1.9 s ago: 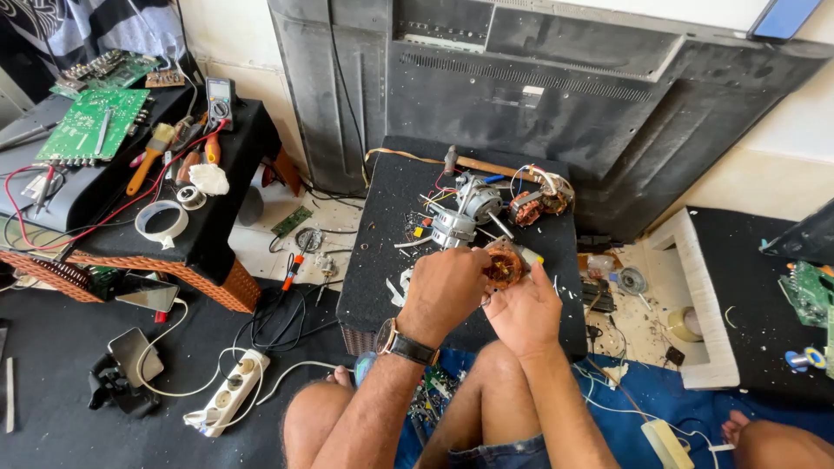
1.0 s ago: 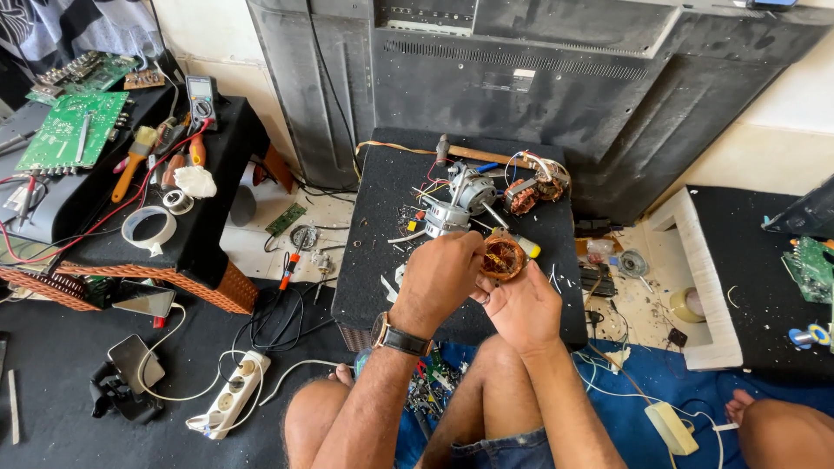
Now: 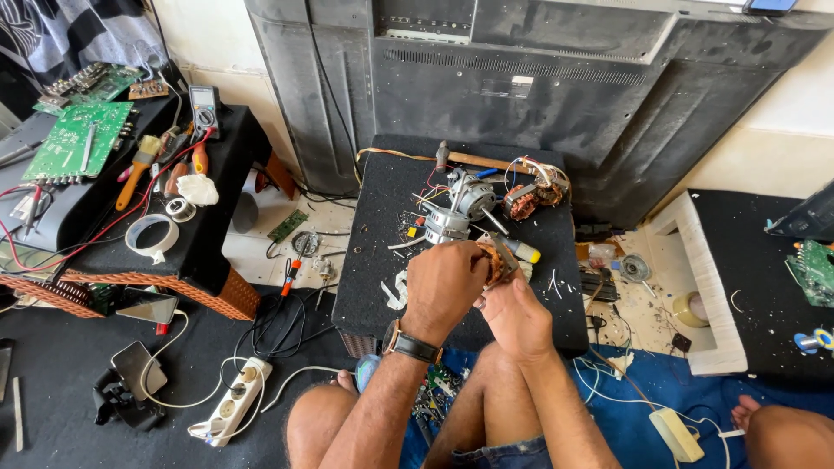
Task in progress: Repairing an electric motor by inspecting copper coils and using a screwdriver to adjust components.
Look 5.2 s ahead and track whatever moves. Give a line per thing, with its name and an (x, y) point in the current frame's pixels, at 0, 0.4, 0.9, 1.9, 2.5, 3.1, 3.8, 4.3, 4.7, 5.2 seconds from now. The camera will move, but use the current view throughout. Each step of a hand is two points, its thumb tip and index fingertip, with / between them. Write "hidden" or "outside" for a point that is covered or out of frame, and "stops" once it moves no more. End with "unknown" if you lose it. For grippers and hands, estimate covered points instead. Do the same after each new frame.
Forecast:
copper-wound stator with dull steel core: (496, 262) (493, 255) (486, 257) (480, 281) (478, 285) (470, 284) (518, 294) (532, 298) stops
copper-wound stator with bright steel core: (521, 202) (521, 202) (521, 202) (521, 202) (521, 202) (521, 202) (521, 202) (521, 202) (525, 202) (531, 224)
left hand: (482, 261)/(475, 263) (481, 238)/(479, 259) (487, 261)/(469, 253) (490, 275)/(464, 253) (488, 272)/(461, 249) (478, 276)/(452, 252) (493, 263)/(462, 241) (465, 280)/(436, 260) (454, 275)/(426, 261) (489, 245)/(467, 228)
right hand: (517, 276)/(491, 243) (504, 277)/(508, 237) (481, 283)/(503, 256) (494, 286)/(496, 292) (502, 290)/(501, 292) (481, 286)/(483, 288) (531, 293)/(532, 293) (526, 228)/(543, 221) (521, 196)/(542, 183) (540, 241)/(563, 211)

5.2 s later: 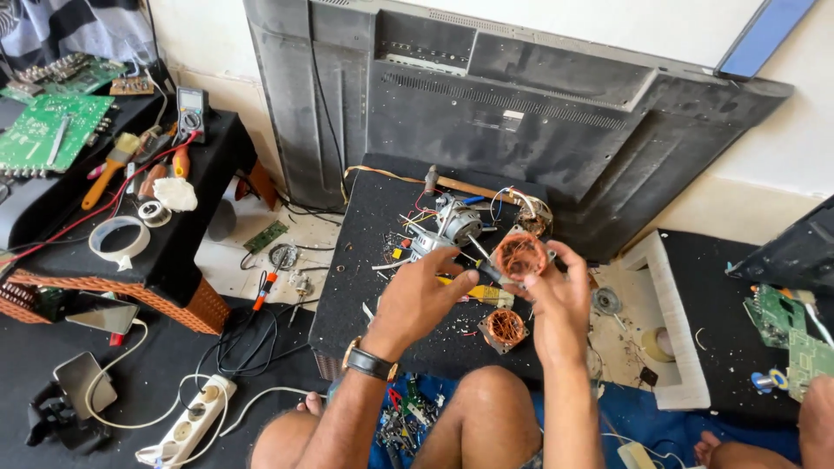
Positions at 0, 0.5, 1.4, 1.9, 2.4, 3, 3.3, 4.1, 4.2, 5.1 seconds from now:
copper-wound stator with bright steel core: (519, 258) (472, 278) (437, 270) (445, 277) (471, 294) (482, 308) (488, 316) (506, 328) (509, 325) (500, 315)
left hand: (475, 276)/(453, 255) (442, 239)/(489, 255) (428, 235)/(449, 236) (440, 242)/(451, 254) (456, 252)/(462, 279) (471, 287)/(456, 289) (460, 289)/(459, 307) (486, 303)/(473, 338) (493, 311)/(486, 343) (495, 308)/(492, 318)
right hand: (524, 273)/(546, 244) (476, 314)/(494, 271) (445, 317)/(450, 269) (426, 328)/(439, 271) (459, 323)/(454, 293) (461, 327)/(459, 317) (472, 335)/(468, 323) (563, 299)/(516, 329) (563, 296)/(521, 326) (554, 302)/(521, 321)

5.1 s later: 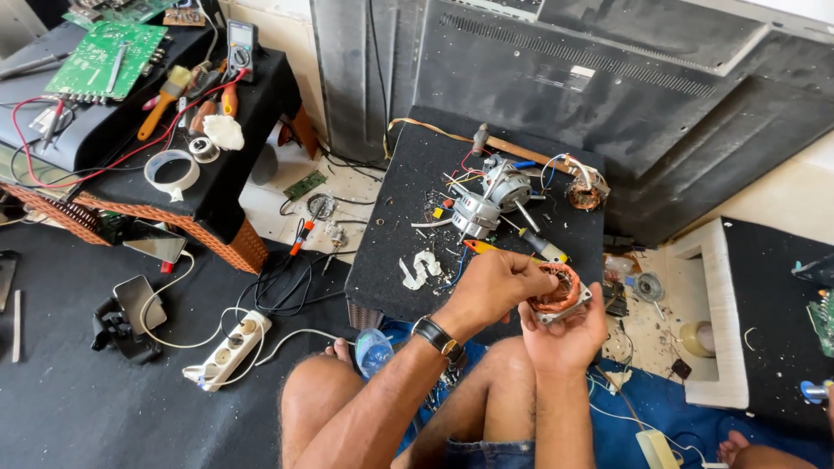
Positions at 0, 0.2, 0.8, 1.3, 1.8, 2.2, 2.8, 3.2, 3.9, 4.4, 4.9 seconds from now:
copper-wound stator with bright steel core: (556, 290) (535, 280) (521, 272) (526, 277) (526, 276) (493, 276) (489, 276) (485, 279) (491, 279) (502, 281) hidden
dark stator with lead wires: (585, 190) (585, 190) (585, 190) (585, 190) (585, 190) (585, 190) (585, 190) (585, 190) (592, 189) (637, 222) (586, 270)
left hand: (546, 283)/(541, 293) (530, 277)/(518, 287) (507, 267)/(500, 276) (508, 272)/(497, 280) (507, 265)/(503, 267) (477, 271)/(475, 267) (480, 292)/(475, 294) (475, 294)/(466, 302) (480, 295)/(463, 294) (506, 287)/(489, 266) (558, 296)/(552, 251)
right hand: (609, 286)/(569, 301) (576, 281)/(555, 285) (552, 266)/(509, 265) (551, 272)/(520, 263) (548, 279)/(524, 256) (545, 280)/(533, 267) (563, 287)/(555, 275) (556, 287)/(546, 278) (589, 204)/(608, 188) (648, 218)/(671, 206) (605, 262)/(573, 254)

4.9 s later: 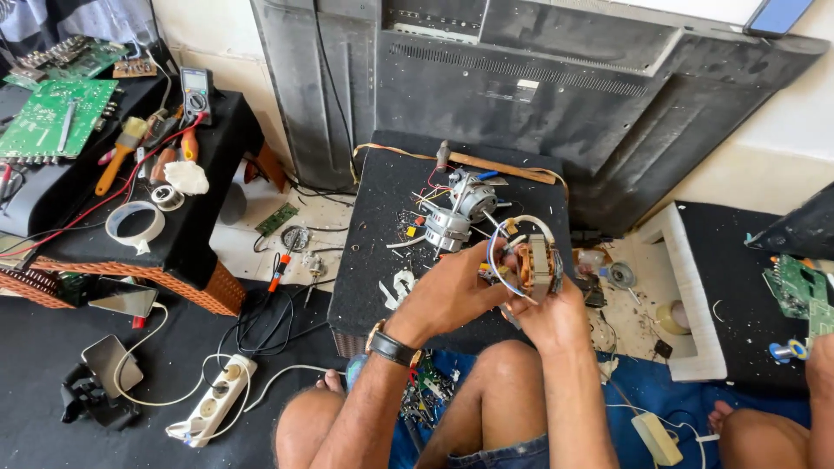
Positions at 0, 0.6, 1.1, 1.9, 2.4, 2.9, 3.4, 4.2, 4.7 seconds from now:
dark stator with lead wires: (534, 263) (553, 299) (535, 306) (486, 301) (496, 301) (503, 302) (504, 300) (424, 265) (415, 263)
left hand: (511, 290)/(503, 250) (475, 251)/(477, 254) (471, 242)/(479, 234) (452, 236)/(459, 228) (455, 268)/(460, 274) (479, 281)/(470, 305) (495, 276)/(490, 295) (441, 235)/(438, 251) (413, 220)/(413, 239)
right hand: (554, 254)/(526, 251) (548, 274)/(535, 283) (537, 283)/(513, 286) (503, 291)/(486, 269) (521, 290)/(499, 265) (527, 292)/(509, 267) (526, 284)/(510, 270) (505, 285)/(490, 266) (516, 281)/(503, 271)

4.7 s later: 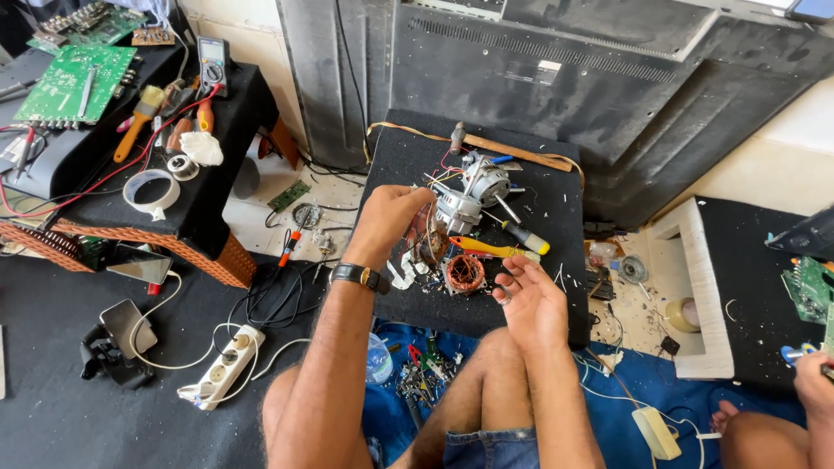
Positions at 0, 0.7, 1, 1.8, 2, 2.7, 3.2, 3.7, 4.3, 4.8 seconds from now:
dark stator with lead wires: (430, 244) (406, 235) (391, 212) (382, 221) (391, 228) stops
silver electric motor: (456, 211) (456, 211) (456, 211) (464, 212) (485, 226) (492, 256) (490, 258) (497, 259) (499, 255) (486, 265)
left hand: (430, 200)/(429, 219) (404, 207)/(397, 215) (409, 225)/(386, 222) (423, 244)/(400, 240) (447, 243)/(424, 211) (473, 240)/(477, 229) (465, 235)/(467, 231) (492, 254)/(471, 220) (479, 242)/(454, 231) (470, 293)/(470, 229)
right hand: (531, 268)/(519, 258) (527, 267)/(517, 260) (510, 249)/(503, 243) (471, 197)/(473, 200) (514, 196)/(484, 208) (526, 221)/(478, 235) (524, 225)/(481, 239) (550, 231)/(481, 254) (544, 226)/(488, 249) (511, 243)/(479, 243)

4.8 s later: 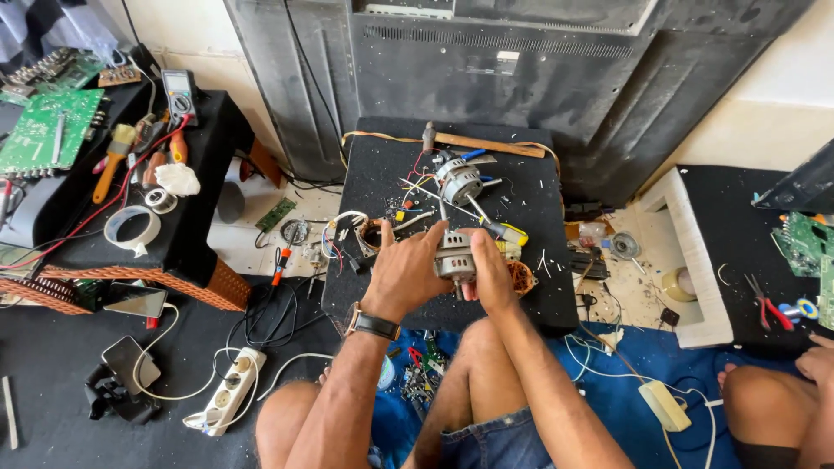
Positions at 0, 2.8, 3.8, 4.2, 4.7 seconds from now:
silver electric motor: (457, 257) (423, 237) stops
screwdriver with yellow and grey handle: (508, 233) (541, 353) (502, 340) (497, 342) (490, 340)
left hand: (449, 286)/(442, 224) (431, 268)/(407, 212) (424, 261)/(404, 213) stops
right hand: (481, 232)/(454, 236) (553, 369)/(543, 336) (513, 355)/(497, 319) (507, 356)/(494, 321) (494, 355)/(488, 320)

